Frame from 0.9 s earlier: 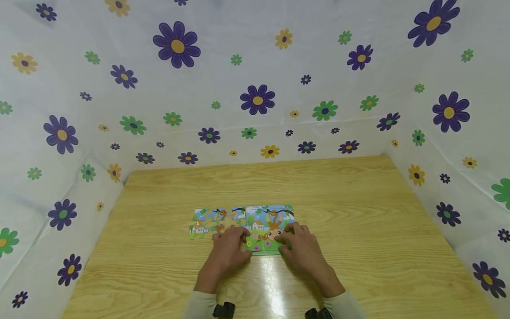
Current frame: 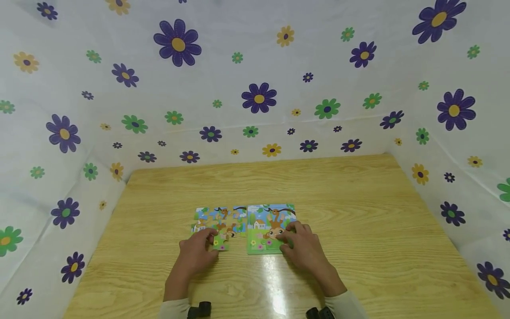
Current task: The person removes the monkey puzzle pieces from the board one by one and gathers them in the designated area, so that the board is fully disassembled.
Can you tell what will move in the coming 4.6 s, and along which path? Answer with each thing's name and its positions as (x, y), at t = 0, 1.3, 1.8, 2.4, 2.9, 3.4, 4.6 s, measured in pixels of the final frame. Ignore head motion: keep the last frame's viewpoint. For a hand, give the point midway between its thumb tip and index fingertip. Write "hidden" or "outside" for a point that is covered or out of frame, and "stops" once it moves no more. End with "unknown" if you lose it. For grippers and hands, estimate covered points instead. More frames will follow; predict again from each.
green corner puzzle piece with yellow and pink flowers: (220, 242) hidden (194, 250) stops
green edge puzzle piece with monkey chin and pink flower: (272, 245) (272, 245) (272, 245) (272, 245) (272, 245) (273, 245) (256, 240)
left hand: (220, 240) (206, 239) (244, 238) (267, 236) (272, 238) (271, 238) (254, 238)

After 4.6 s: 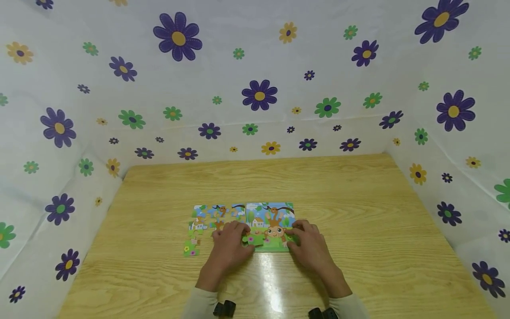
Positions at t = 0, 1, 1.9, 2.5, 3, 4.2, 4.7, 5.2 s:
green edge puzzle piece with monkey chin and pink flower: (255, 238) (227, 242) (217, 249) (216, 249) (216, 249) (216, 249) (216, 249) hidden
green corner puzzle piece with monkey paw and yellow flower: hidden (285, 244) (285, 244) (285, 244) (285, 244) (289, 238) (285, 237) (253, 241)
left hand: (253, 236) (228, 240) (216, 244) (247, 237) (273, 236) (284, 237) (277, 237) (251, 239)

